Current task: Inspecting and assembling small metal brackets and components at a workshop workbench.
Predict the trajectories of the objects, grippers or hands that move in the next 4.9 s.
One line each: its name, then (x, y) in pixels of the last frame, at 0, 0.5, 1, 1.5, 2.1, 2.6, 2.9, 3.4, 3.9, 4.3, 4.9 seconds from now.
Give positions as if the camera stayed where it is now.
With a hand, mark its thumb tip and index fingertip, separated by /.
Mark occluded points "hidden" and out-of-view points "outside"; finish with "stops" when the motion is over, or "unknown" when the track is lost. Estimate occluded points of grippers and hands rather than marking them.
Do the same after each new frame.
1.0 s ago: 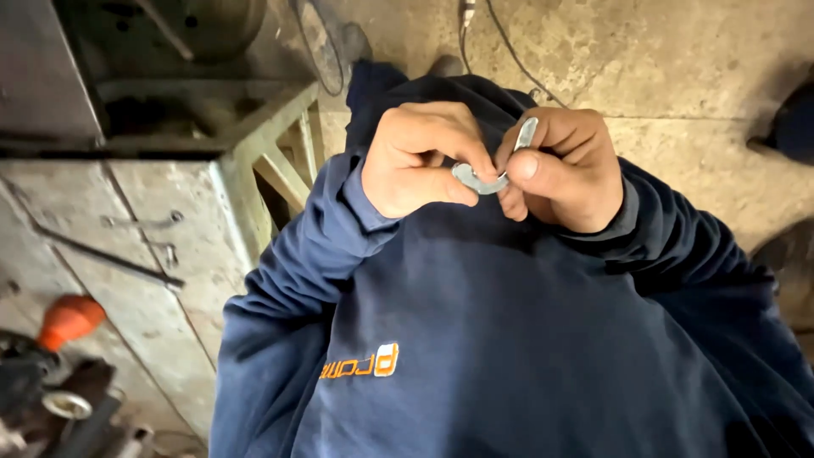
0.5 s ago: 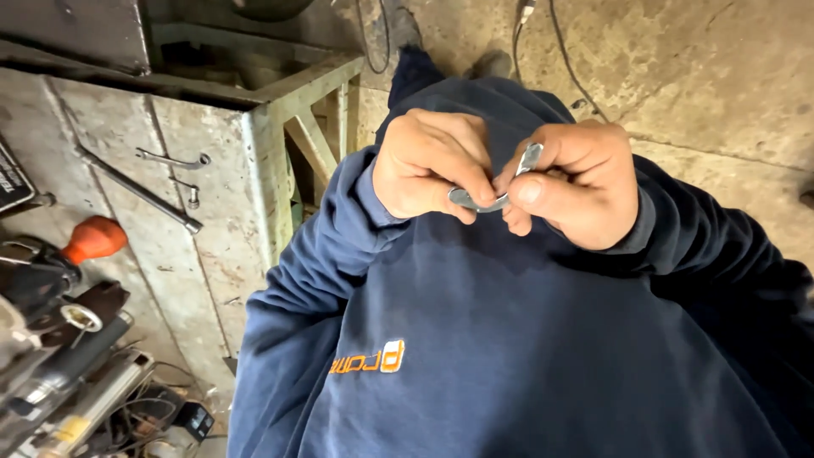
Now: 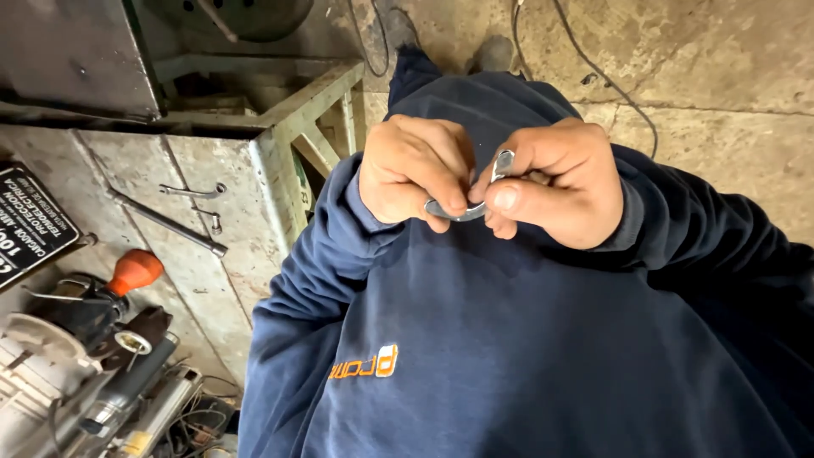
small curved metal bracket: (476, 211) (478, 201) (492, 175) (491, 164) (485, 150) (487, 151) (491, 147) (491, 147) (489, 142) (494, 128) (494, 137)
left hand: (439, 236)/(453, 203) (441, 224)/(456, 195) (483, 213)/(477, 155) (484, 174)/(471, 156) (469, 159)/(457, 147) (472, 157)/(461, 147) (472, 156)/(462, 147) (474, 152)/(464, 149) (472, 148)/(462, 143) (476, 142)/(467, 137) (433, 121)/(475, 128)
right hand: (497, 187)/(492, 197) (498, 180)/(496, 188) (509, 173)/(522, 169) (505, 174)/(510, 154) (511, 144)/(517, 127) (513, 139)/(520, 129) (513, 130)/(520, 124) (512, 128)/(519, 123) (497, 146)/(511, 127) (500, 130)/(518, 132) (509, 127)/(527, 136)

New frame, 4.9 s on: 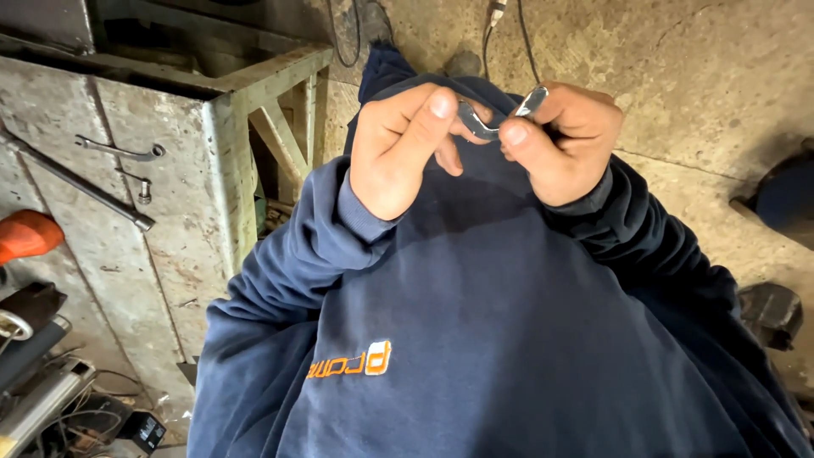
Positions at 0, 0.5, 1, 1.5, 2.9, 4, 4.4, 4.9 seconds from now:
small curved metal bracket: (496, 131) (506, 183) (528, 269) (532, 296) (525, 211) (502, 193) (494, 186) (495, 176)
left hand: (444, 101)/(480, 118) (488, 179)/(491, 169) (494, 260)/(521, 248) (532, 286)/(508, 289) (517, 220)/(498, 222) (486, 211)/(474, 206) (481, 202)/(468, 201) (483, 190)/(468, 189)
right hand: (510, 123)/(522, 136) (509, 184)/(530, 170) (538, 269)/(549, 256) (560, 305)/(568, 282) (529, 226)/(531, 225) (511, 208)/(510, 203) (504, 199)/(504, 194) (505, 189)/(506, 185)

